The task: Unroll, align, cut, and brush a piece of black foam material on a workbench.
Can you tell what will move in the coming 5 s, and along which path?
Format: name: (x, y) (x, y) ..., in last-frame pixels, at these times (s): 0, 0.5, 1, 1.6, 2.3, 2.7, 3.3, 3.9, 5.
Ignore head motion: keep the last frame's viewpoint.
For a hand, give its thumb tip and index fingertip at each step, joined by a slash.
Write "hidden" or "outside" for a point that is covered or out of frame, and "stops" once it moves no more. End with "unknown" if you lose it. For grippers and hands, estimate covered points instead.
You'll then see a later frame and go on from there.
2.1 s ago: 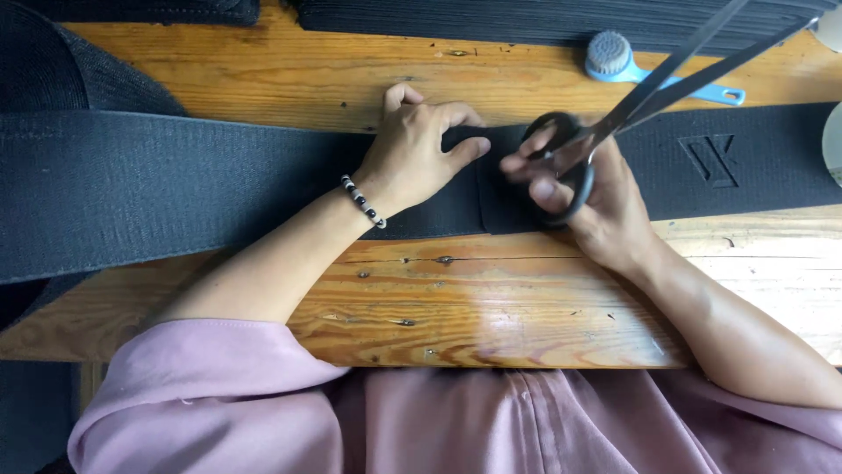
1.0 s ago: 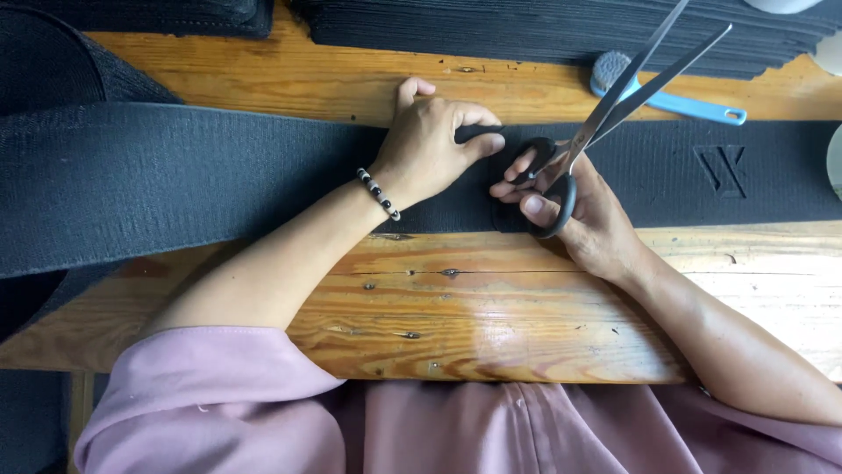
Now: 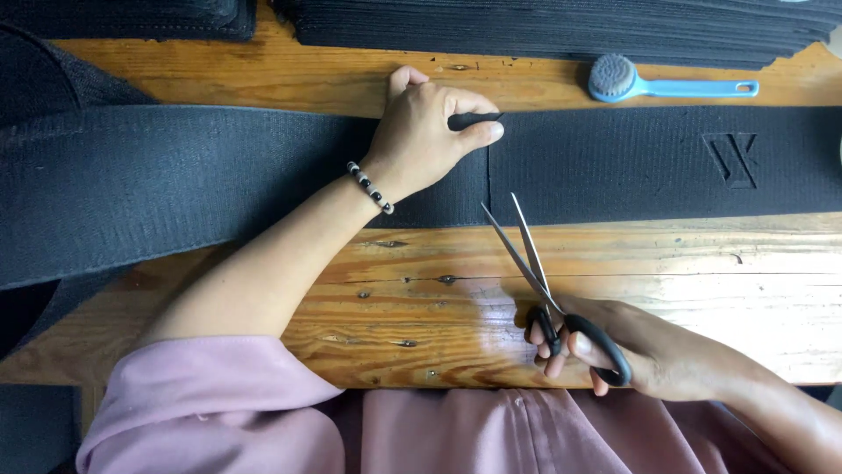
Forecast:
black-handled scissors: (546, 296) (564, 307) (553, 313) (569, 325) (518, 294) (509, 282) (510, 274) (510, 271) (504, 256)
long black foam strip: (276, 167) (279, 169) (274, 171) (276, 174) (272, 182) (276, 182) (284, 183) (285, 182) (289, 172)
right hand: (567, 337)/(532, 349) (584, 342)/(568, 383) (573, 345)/(572, 398) (590, 360)/(567, 380) (532, 319)/(500, 346) (521, 306)/(485, 330) (527, 296)/(485, 329) (524, 295)/(490, 325) (522, 282)/(485, 317)

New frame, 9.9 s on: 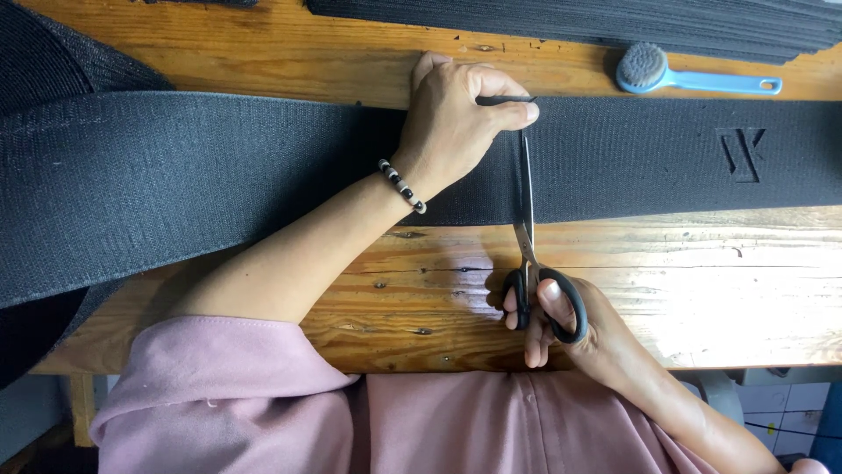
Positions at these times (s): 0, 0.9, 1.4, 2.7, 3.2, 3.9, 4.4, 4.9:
black-handled scissors: (529, 257) (528, 252) (530, 222) stops
long black foam strip: (303, 162) (303, 161) (303, 133) (305, 132) (300, 131) (307, 132) stops
left hand: (539, 111)/(532, 111) (538, 110)/(530, 107) (536, 88)/(534, 89) (537, 85)/(535, 91) (538, 85)/(538, 91) (544, 80)/(542, 85) stops
right hand: (548, 284)/(510, 314) (547, 277)/(508, 307) (551, 243)/(501, 274) (546, 244)/(502, 281) (547, 242)/(502, 280) (548, 243)/(507, 279) (551, 236)/(505, 279) (550, 250)/(509, 283)

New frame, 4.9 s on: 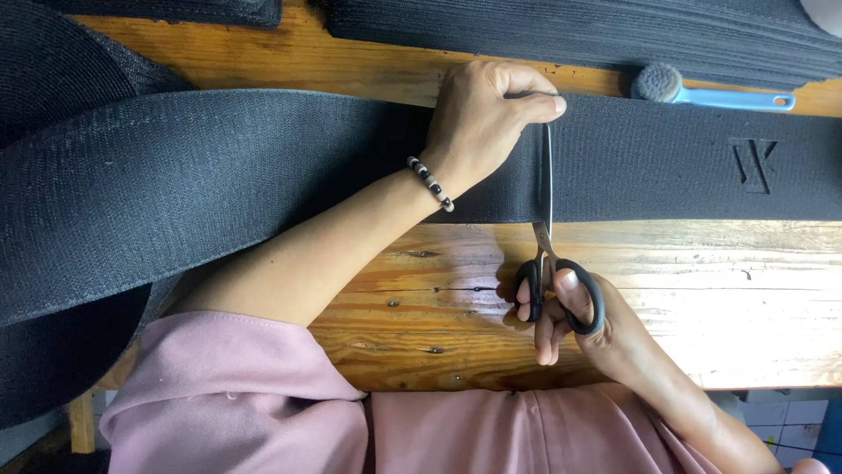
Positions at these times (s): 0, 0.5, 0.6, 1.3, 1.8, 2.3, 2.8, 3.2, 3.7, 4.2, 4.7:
left hand: (562, 103)/(560, 112) (562, 102)/(560, 111) (562, 102)/(561, 112) (563, 105)/(560, 112) (564, 102)/(559, 112) (563, 103)/(559, 110) (562, 102)/(556, 114) (564, 102)/(559, 115) (563, 103)/(560, 115) (562, 103)/(560, 115) (568, 97)/(543, 118)

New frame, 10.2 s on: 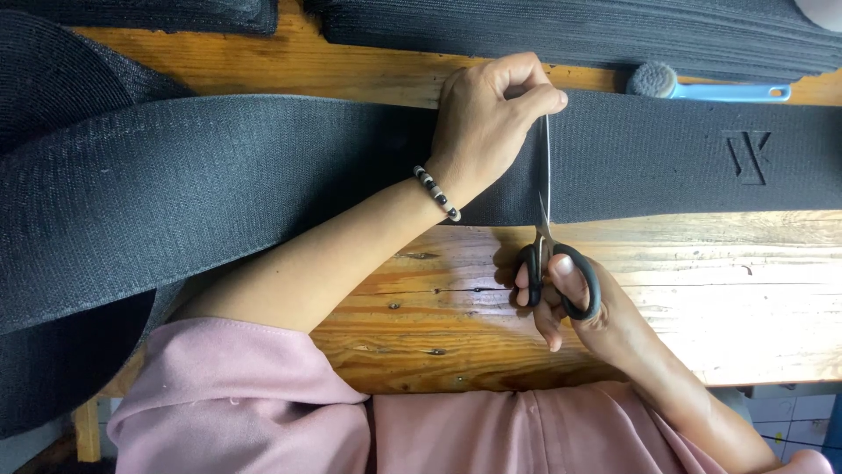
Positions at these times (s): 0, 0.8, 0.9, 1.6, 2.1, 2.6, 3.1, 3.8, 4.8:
long black foam strip: (326, 161) (306, 160) (298, 161) (298, 164) (299, 164) stops
left hand: (562, 96)/(530, 119) (546, 80)/(520, 117) (530, 88)/(532, 109) (543, 93)/(528, 107) (536, 93)/(529, 106) stops

